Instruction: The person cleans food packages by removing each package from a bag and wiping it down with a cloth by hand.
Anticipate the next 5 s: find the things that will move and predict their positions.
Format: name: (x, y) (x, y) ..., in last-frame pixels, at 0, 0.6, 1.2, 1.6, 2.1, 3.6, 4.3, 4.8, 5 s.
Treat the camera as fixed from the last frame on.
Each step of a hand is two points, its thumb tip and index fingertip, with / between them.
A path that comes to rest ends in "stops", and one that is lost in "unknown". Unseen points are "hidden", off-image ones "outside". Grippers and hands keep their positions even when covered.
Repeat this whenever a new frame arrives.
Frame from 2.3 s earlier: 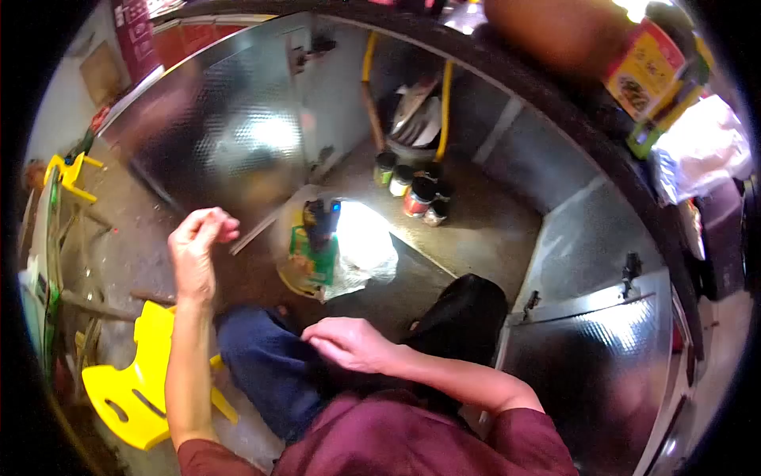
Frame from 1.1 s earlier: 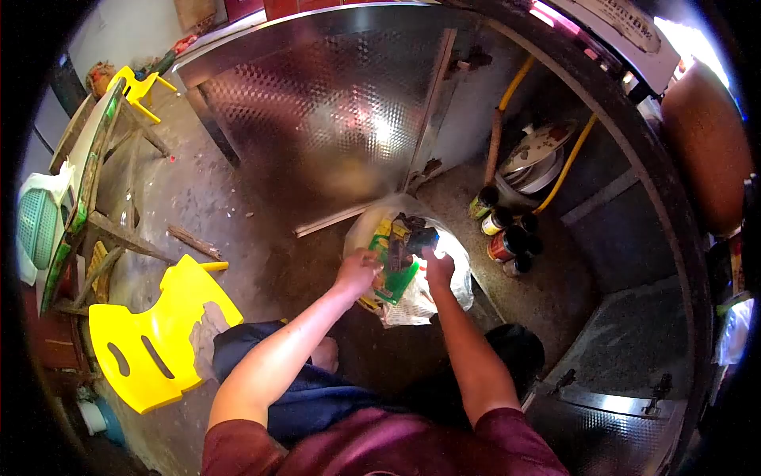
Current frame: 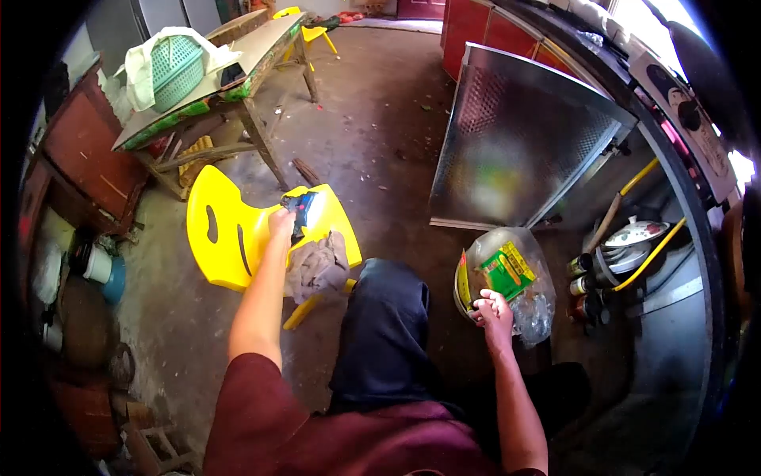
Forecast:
brown cloth: (317, 268) (317, 268) (317, 268) (326, 266) (328, 212) (504, 227) (532, 265) (549, 242) (543, 249)
green and yellow seasoning packet: (505, 273) (505, 273) (505, 273) (501, 276) (506, 273) (531, 285) (557, 241) (535, 285) (573, 239)
left hand: (293, 213)/(295, 216) (309, 213)/(304, 217) (321, 271)/(308, 257) (306, 280)/(301, 265) (283, 200)/(306, 179) (510, 227)/(500, 231) (561, 328)/(565, 299) (541, 245)/(538, 226) (553, 307)/(554, 294)
right hand: (480, 302)/(481, 294) (468, 317)/(467, 309) (490, 300)/(489, 297) (500, 300)/(501, 301) (500, 283)/(503, 280) (563, 276)/(533, 262) (564, 250)/(542, 230) (548, 258)/(528, 239) (568, 252)/(543, 233)

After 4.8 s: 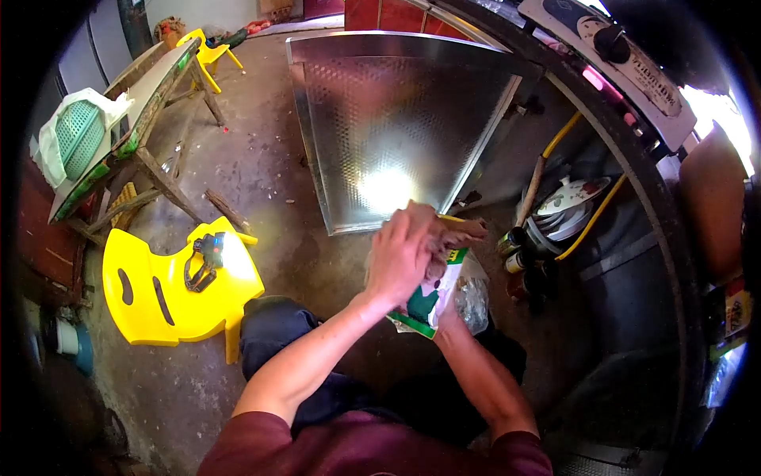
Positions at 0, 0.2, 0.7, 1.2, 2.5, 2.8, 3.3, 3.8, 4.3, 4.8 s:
brown cloth: (442, 238) (432, 250) (404, 255) (433, 268) (431, 297) (416, 296) (360, 296) (396, 304) (392, 285) (363, 262)
green and yellow seasoning packet: (433, 292) (467, 232) (455, 258) (449, 226) (557, 303) (544, 325) (535, 322) stops
clear bag of orange food: hidden hidden hidden hidden (449, 277) (449, 277) (449, 277) (425, 275) (452, 277) (492, 273)
left hand: (430, 245)/(425, 222) (454, 316)/(455, 300) (394, 247)/(389, 217) (454, 299)/(460, 266) (444, 264)/(442, 264) (418, 263)/(419, 261) (366, 283)/(375, 273) (407, 289)/(401, 281) (394, 248)/(396, 252) (372, 250)/(359, 229)
right hand: (447, 255)/(422, 237) (466, 247)/(433, 228) (459, 246)/(416, 224) (465, 256)/(432, 241) (543, 313)/(543, 310) (535, 334)/(540, 337) (483, 298)/(485, 293) (424, 258)/(417, 260) (479, 285)/(481, 279) (528, 249)/(516, 247)

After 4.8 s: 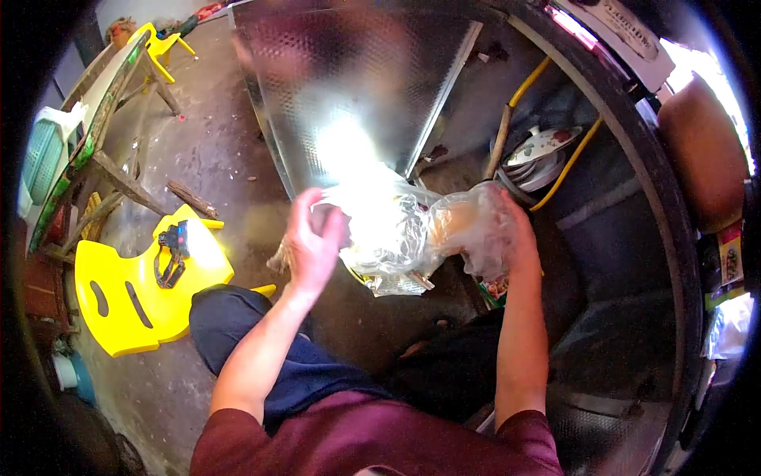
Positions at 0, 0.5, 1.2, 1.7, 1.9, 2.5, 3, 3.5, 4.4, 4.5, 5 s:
brown cloth: (327, 226) (368, 280) (350, 217) (377, 265) (375, 282) (370, 289) (361, 281) hidden hidden hidden hidden
clear bag of orange food: (466, 226) (396, 196) (425, 226) (433, 218) (409, 215) (394, 222) (399, 228) (431, 228) (379, 240) (428, 242) (409, 260)
left hand: (335, 212)/(319, 191) (366, 216)/(379, 219) (324, 188)/(347, 183) (380, 250)/(377, 237) (401, 236)/(376, 216) (397, 241)/(392, 224) (362, 248)/(358, 234) (401, 269)/(402, 262) (356, 210)/(367, 201) (364, 215)/(383, 218) (380, 240)/(386, 227)
right hand: (502, 198)/(489, 197) (498, 188)/(478, 185) (445, 200)/(428, 197) (461, 194)/(450, 191) (410, 221)/(404, 211) (411, 253)/(431, 185) (431, 215)/(438, 213) (428, 256)/(424, 232) (411, 266)/(407, 222) (413, 255)/(410, 222) (419, 240)/(426, 234)

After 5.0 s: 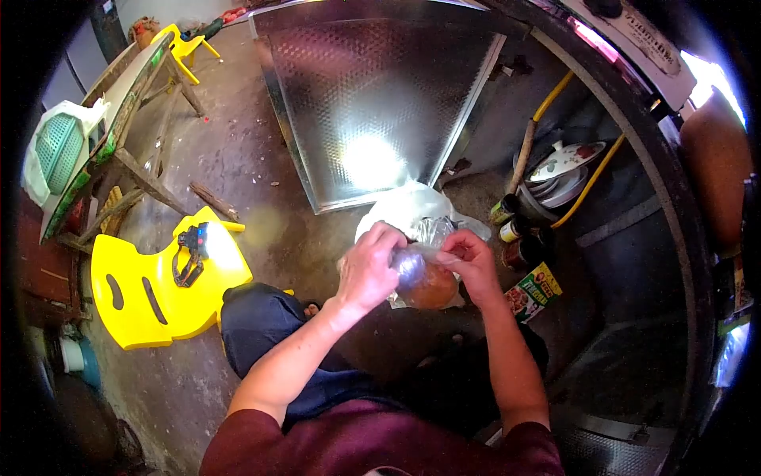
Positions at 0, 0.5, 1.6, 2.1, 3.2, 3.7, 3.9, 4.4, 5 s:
brown cloth: hidden (417, 277) (419, 312) (428, 297) (354, 289) (364, 291) (368, 292) (380, 295) (389, 247)
clear bag of orange food: (426, 276) (440, 252) (471, 303) (540, 295) (544, 329) stops
clear bag of pale yellow food: hidden hidden (422, 230) (422, 230) (405, 245) (446, 261) (449, 272) (448, 242) (435, 222)
left hand: (398, 256)/(404, 243) (396, 253)/(402, 230) (453, 282)/(449, 284) (445, 279)/(444, 255) (358, 257)/(345, 211) (409, 290)/(395, 219) (425, 275)/(418, 225) (407, 209)/(421, 210) (381, 157)/(409, 166)
right hand: (437, 258)/(444, 251) (413, 292)/(426, 251) (467, 289)/(470, 266) (542, 278)/(548, 273) (429, 257)/(433, 253) (501, 186)/(491, 185) (482, 194)/(467, 193) (470, 255)/(480, 210) (482, 193)/(483, 167)

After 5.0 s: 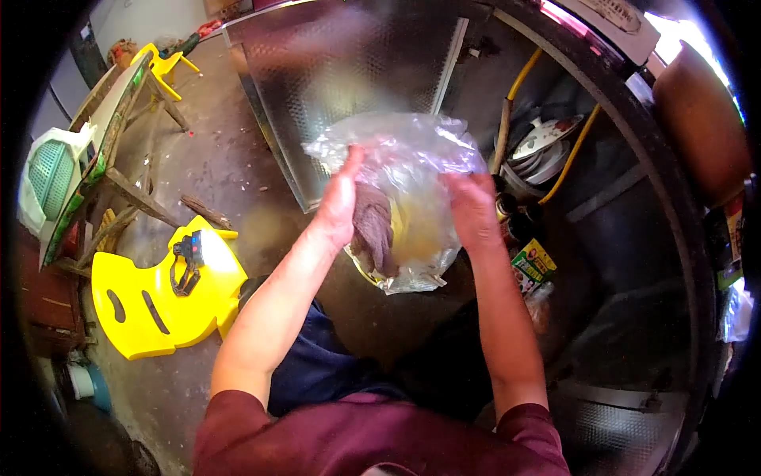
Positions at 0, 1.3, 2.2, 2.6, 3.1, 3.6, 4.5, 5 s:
brown cloth: (372, 228) (389, 274) (382, 283) (377, 282) (372, 281) (378, 262) (378, 268) (353, 258)
clear bag of pale yellow food: (410, 196) (433, 227) (411, 252) (408, 263) (406, 250) (418, 241) (416, 246) (410, 248)
left hand: (356, 143)/(384, 151) (420, 229)/(436, 208) (421, 221)/(410, 192) (395, 236)/(401, 216) (381, 229)/(401, 232) (386, 209)/(398, 212) (408, 229)/(413, 229) (367, 220)/(379, 219)
right hand: (456, 166)/(455, 143) (457, 173)/(446, 188) (425, 198)/(415, 194) (429, 233)/(418, 203) (406, 235)/(411, 206) (476, 195)/(478, 187) (423, 227)/(426, 238) (446, 236)/(453, 249)

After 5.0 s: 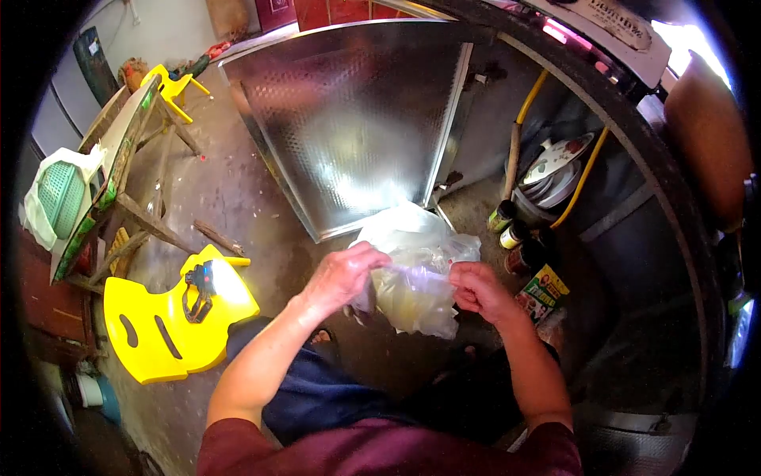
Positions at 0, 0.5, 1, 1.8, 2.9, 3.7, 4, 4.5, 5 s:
brown cloth: (360, 300) (365, 316) (370, 331) (390, 313) (417, 302) (363, 325) (315, 278) (302, 278) (342, 309)
clear bag of pale yellow food: (416, 292) (419, 277) (420, 309) (440, 300) (495, 290) (554, 313) stops
white plastic bag: (407, 231) (407, 231) (407, 231) (407, 231) (407, 231) (407, 231) (405, 258) (410, 263) (413, 277)
left hand: (373, 262)/(386, 260) (390, 252)/(401, 246) (421, 286)/(415, 268) (433, 262)/(422, 269) (439, 246)/(446, 260) (372, 278)/(385, 249) (351, 274)/(374, 237) (336, 258)/(350, 232) (347, 275)/(355, 270)
right hand: (453, 277)/(460, 290) (445, 259)/(438, 247) (425, 264)/(420, 261) (440, 279)/(434, 248) (581, 265)/(577, 260) (563, 277)/(563, 262) (428, 298)/(425, 281) (471, 319)/(475, 313) (423, 284)/(428, 284)

